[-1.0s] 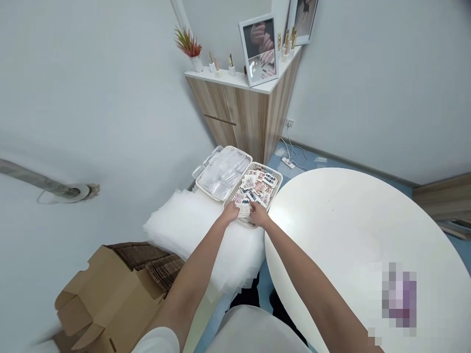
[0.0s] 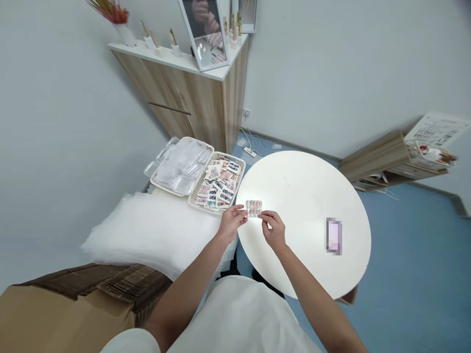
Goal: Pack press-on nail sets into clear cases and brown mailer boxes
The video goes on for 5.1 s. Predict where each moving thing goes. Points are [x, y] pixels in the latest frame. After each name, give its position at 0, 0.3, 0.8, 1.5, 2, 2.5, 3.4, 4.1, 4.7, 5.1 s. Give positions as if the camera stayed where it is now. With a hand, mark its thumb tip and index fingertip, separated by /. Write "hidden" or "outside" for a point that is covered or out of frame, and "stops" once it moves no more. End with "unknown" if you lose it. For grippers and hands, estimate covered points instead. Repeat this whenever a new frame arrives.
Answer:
press-on nail set card: [253, 208] [287, 231] [305, 245] [277, 215] stops
clear plastic hinged case: hidden hidden hidden hidden hidden hidden [166, 182] [169, 181] [251, 210] [324, 258]
left hand: [247, 211]/[244, 208] [281, 233]/[277, 229] [301, 249]/[294, 238] [274, 218]/[275, 219] [276, 221]/[275, 218] [273, 230]/[270, 219] [171, 180]/[166, 175] [161, 176]/[156, 174] [248, 206]/[239, 189] [322, 257]/[312, 240]
right hand: [265, 221]/[259, 217] [302, 238]/[297, 231] [317, 249]/[312, 245] [284, 223]/[279, 221] [282, 226]/[280, 222] [287, 233]/[286, 223] [198, 190]/[196, 184] [172, 175]/[177, 169] [261, 208]/[259, 201] [333, 259]/[325, 245]

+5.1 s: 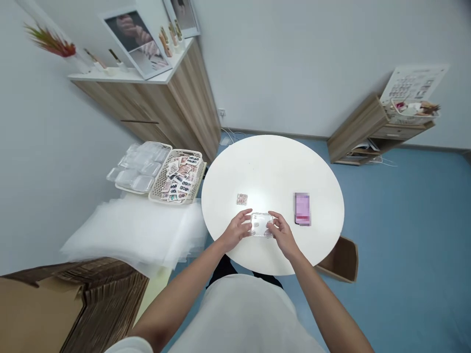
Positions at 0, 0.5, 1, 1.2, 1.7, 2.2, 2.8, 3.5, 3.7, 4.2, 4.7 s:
clear plastic hinged case: [261, 225] [271, 233] [268, 240] [270, 240] [267, 241] [271, 236] [267, 220] [263, 225] [262, 223] [262, 219] [263, 217]
left hand: [252, 222]/[253, 211] [271, 235]/[268, 221] [271, 259]/[271, 226] [271, 258]/[271, 225] [268, 259]/[269, 226] [267, 255]/[265, 217] [260, 233]/[258, 229] [259, 227]/[257, 221] [259, 227]/[256, 219] [258, 228]/[258, 222] [232, 206]/[231, 201]
right hand: [269, 224]/[268, 214] [276, 249]/[269, 235] [271, 258]/[266, 238] [273, 259]/[266, 235] [271, 259]/[264, 235] [276, 244]/[269, 226] [278, 205]/[273, 205] [271, 227]/[273, 219] [269, 226]/[270, 219] [266, 230]/[268, 222] [248, 213]/[250, 202]

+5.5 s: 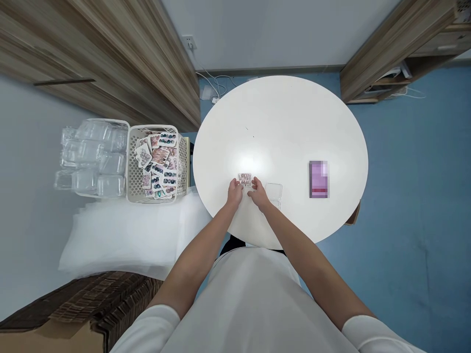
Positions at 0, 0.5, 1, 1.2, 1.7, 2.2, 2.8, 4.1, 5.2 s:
press-on nail set card: [245, 179] [248, 183] [279, 210] [280, 209] [287, 223] [291, 234] [295, 241] [293, 231] [255, 198]
clear plastic hinged case: [273, 195] [273, 195] [274, 199] [277, 201] [285, 215] [291, 226] [299, 231] [293, 232] [255, 198]
left hand: [241, 187]/[235, 179] [239, 192]/[237, 186] [266, 211]/[266, 206] [266, 212]/[267, 205] [276, 227]/[275, 218] [284, 245]/[281, 227] [283, 248]/[284, 230] [288, 250]/[279, 234] [249, 208]/[246, 195]
right hand: [249, 194]/[254, 178] [253, 186]/[252, 184] [287, 214]/[286, 211] [287, 212]/[286, 209] [301, 230]/[298, 222] [309, 243]/[307, 234] [327, 226]/[311, 209] [306, 249]/[299, 231] [263, 209]/[264, 194]

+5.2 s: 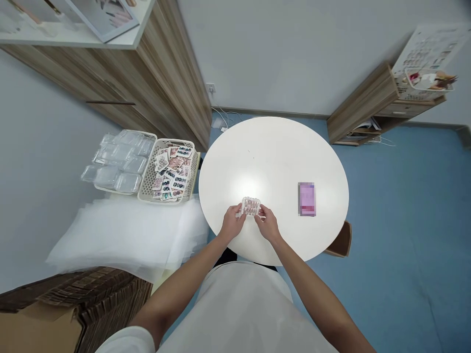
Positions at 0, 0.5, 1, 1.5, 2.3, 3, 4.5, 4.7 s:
press-on nail set card: [251, 207] [242, 188] stops
clear plastic hinged case: [251, 207] [242, 188] stops
white foam wrapping sheet: hidden hidden hidden hidden [114, 237] [111, 243] [275, 216] [269, 214]
left hand: [245, 214]/[243, 204] [238, 194]/[236, 187] [238, 198]/[233, 187] [221, 235]/[217, 227] [149, 249]/[146, 235] [94, 255]/[105, 250] [264, 213]/[261, 200] [259, 212]/[251, 199]
right hand: [256, 216]/[259, 204] [244, 195]/[246, 188] [245, 198]/[253, 187] [245, 222]/[242, 216] [149, 236]/[140, 227] [139, 246]/[129, 247] [292, 212]/[292, 204] [283, 208]/[288, 203]

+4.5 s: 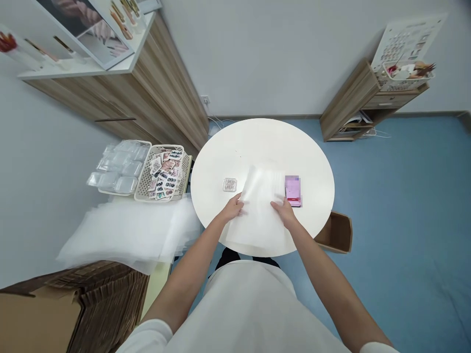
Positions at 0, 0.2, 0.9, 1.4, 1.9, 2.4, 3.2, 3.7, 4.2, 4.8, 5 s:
press-on nail set card: [230, 184] [230, 184] [230, 184] [230, 184] [233, 189] [252, 216] [253, 217] [253, 217] [251, 216] [252, 219] [251, 222]
clear plastic hinged case: [230, 184] [230, 184] [230, 184] [230, 184] [233, 189] [252, 216] [253, 217] [253, 217] [251, 216] [252, 219] [251, 222]
left hand: [245, 205]/[244, 194] [243, 205]/[236, 194] [245, 216]/[246, 209] [225, 192]/[222, 187] [227, 197]/[228, 190] [244, 222]/[247, 215] [240, 231]/[249, 219] [250, 233]/[253, 220] [251, 232]/[253, 218] [246, 228]/[253, 222] [246, 231]/[252, 225]
right hand: [272, 202]/[275, 195] [267, 201]/[273, 196] [262, 218]/[264, 207] [238, 196]/[239, 187] [238, 198]/[239, 187] [262, 229]/[259, 214] [263, 227]/[267, 225] [266, 225]/[266, 227] [266, 226]/[264, 224] [257, 234]/[262, 221] [256, 234]/[251, 229]

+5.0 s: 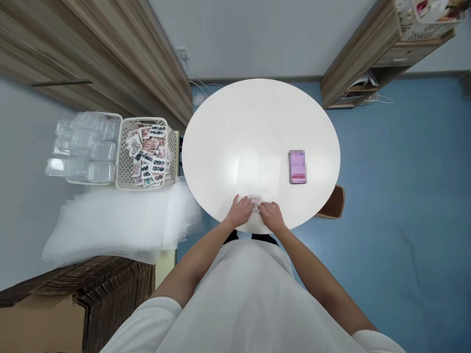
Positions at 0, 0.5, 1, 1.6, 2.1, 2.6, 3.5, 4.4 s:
left hand: [250, 211]/[257, 205] [252, 207]/[254, 203] [253, 200]/[254, 197] [248, 196]/[252, 195] [250, 192]/[251, 190] [252, 207]/[257, 193] [249, 190]/[252, 181] [254, 205]/[262, 191]
right hand: [261, 214]/[256, 210] [262, 206]/[260, 204] [261, 204]/[256, 201] [261, 198]/[257, 194] [260, 193]/[259, 192] [257, 201]/[256, 191] [263, 188]/[262, 183] [268, 189]/[271, 189]

